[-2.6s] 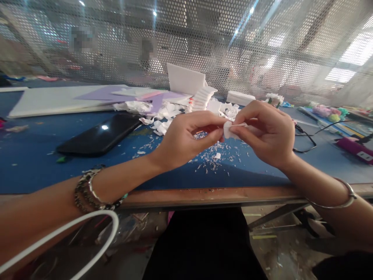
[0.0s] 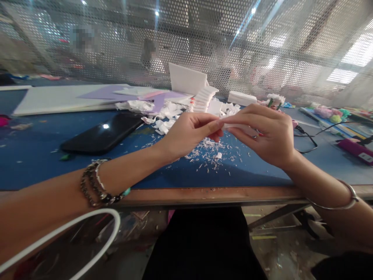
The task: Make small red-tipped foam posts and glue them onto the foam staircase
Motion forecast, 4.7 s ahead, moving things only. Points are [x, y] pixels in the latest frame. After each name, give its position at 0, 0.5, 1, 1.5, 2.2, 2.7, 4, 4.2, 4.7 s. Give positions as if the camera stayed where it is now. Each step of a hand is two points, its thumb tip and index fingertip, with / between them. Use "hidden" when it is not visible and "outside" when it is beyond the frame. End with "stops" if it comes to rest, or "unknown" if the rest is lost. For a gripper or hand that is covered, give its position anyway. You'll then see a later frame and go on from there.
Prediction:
small white foam strip roll: [228, 125] [226, 124] [225, 123] [229, 127] [230, 137] [228, 134] stops
left hand: [226, 124]/[225, 134] [227, 126]/[225, 138] [225, 125]/[223, 137] [224, 125]/[222, 140] [224, 133]/[221, 146] [222, 135]/[220, 150] [223, 126]/[228, 123] [222, 126]/[231, 126] [227, 128]/[227, 129]
right hand: [233, 127]/[222, 127] [233, 130]/[226, 132] [235, 129]/[227, 126] [233, 126]/[233, 128] [232, 134]/[232, 133] [228, 133]/[233, 133] [226, 135]/[232, 134] [228, 132]/[234, 132] [227, 134]/[235, 127]

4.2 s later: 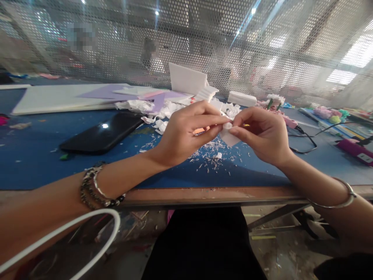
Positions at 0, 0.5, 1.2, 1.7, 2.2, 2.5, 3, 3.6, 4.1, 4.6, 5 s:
small white foam strip roll: [228, 132] [230, 133] [225, 124] [224, 124] [226, 123] [227, 124] [229, 130] [228, 132] stops
left hand: [222, 126]/[232, 126] [227, 128]/[227, 129] [225, 125]/[222, 128] [225, 125]/[222, 129] [226, 125]/[223, 131] [229, 128]/[225, 131] [225, 132]/[234, 134] [225, 131]/[226, 130] [225, 131]/[228, 130] [228, 140]/[234, 133] [226, 135]/[230, 130]
right hand: [228, 132]/[234, 132] [227, 134]/[235, 127] [232, 129]/[225, 126] [231, 129]/[221, 127] [234, 130]/[228, 129] [233, 127]/[231, 129] [228, 133]/[233, 131] stops

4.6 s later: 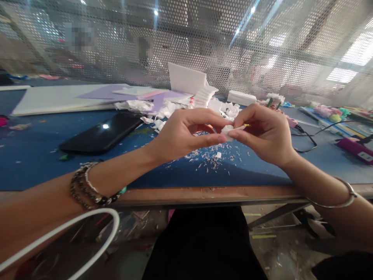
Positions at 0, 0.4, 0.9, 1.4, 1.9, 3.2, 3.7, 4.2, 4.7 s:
small white foam strip roll: [227, 132] [226, 132] [229, 129] [224, 126] stops
left hand: [226, 139]/[233, 133] [224, 134]/[229, 129] [224, 130]/[223, 127] [223, 126]/[217, 127] [225, 130]/[219, 131] [226, 135]/[235, 126] [225, 131]/[229, 121] [227, 130]/[235, 121] [225, 130]/[230, 122]
right hand: [228, 138]/[234, 133] [228, 135]/[231, 134] [229, 134]/[232, 117] [228, 133]/[220, 127] [234, 136]/[223, 132] [229, 132]/[233, 134] [228, 131]/[233, 131] [225, 128]/[234, 131] [225, 132]/[231, 133]

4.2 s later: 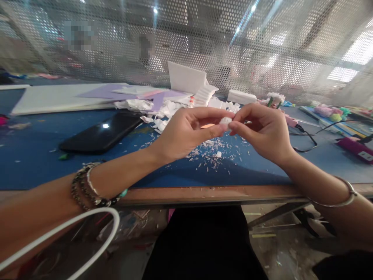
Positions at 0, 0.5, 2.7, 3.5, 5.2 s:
small white foam strip roll: [226, 123] [225, 124] [212, 111] [211, 112] [212, 115]
pink hot glue gun: [287, 120] [287, 120] [282, 85] [254, 85] [272, 114]
left hand: [228, 129]/[235, 120] [225, 129]/[231, 121] [209, 117]/[215, 112] [207, 112]/[211, 112] [215, 124]/[209, 109]
right hand: [226, 127]/[235, 131] [226, 132]/[232, 132] [286, 91]/[284, 94] [255, 108]/[262, 92] [273, 108]/[274, 105]

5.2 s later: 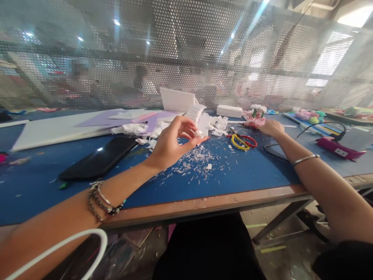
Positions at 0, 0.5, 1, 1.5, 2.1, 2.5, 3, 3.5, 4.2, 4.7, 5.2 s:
small white foam strip roll: [198, 133] [206, 141] [206, 142] [207, 144] [208, 144] [207, 144] [207, 143] [208, 142] [207, 140] [208, 144] [210, 147]
left hand: [201, 140]/[195, 129] [205, 146]/[201, 134] [206, 148]/[203, 134] [206, 149]/[204, 137] [206, 149]/[202, 134] [207, 150]/[204, 135] [207, 150]/[205, 133] [209, 149]/[207, 130] [208, 146]/[203, 125] [207, 147]/[208, 131] [207, 145]/[212, 147]
right hand: [255, 119]/[256, 116] [214, 147]/[216, 141] [213, 145]/[214, 146] [212, 143]/[215, 145] [216, 137]/[217, 137] [211, 146]/[212, 144] [213, 143]/[214, 140] [212, 143]/[211, 142] [211, 147]/[207, 139] [207, 150]/[207, 144] [209, 151]/[206, 145]

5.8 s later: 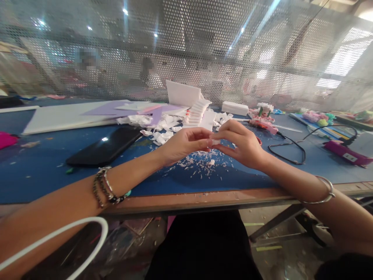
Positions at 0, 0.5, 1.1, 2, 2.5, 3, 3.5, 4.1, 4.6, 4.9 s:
small white foam strip roll: [215, 142] [215, 142] [217, 136] [217, 139] [215, 138] [209, 130] [204, 119] [202, 116] [203, 119] [202, 119]
scissors with yellow and red handles: [258, 140] [258, 140] [258, 140] [258, 140] [258, 140] [243, 137] [248, 115] [227, 135] [224, 137] [223, 137]
left hand: [214, 143]/[216, 140] [215, 143]/[214, 143] [215, 145]/[214, 133] [216, 143]/[210, 139] [214, 140]/[210, 135] [209, 132]/[208, 127] [199, 120]/[199, 116] [198, 119]/[201, 115] [201, 123]/[202, 118] [202, 123]/[203, 120]
right hand: [214, 146]/[211, 141] [215, 146]/[211, 139] [217, 140]/[214, 137] [214, 146]/[213, 138] [216, 144]/[214, 132] [245, 139]/[255, 140] [245, 123]/[246, 125] [215, 148]/[228, 133] [212, 152]/[226, 139] [212, 148]/[228, 140]

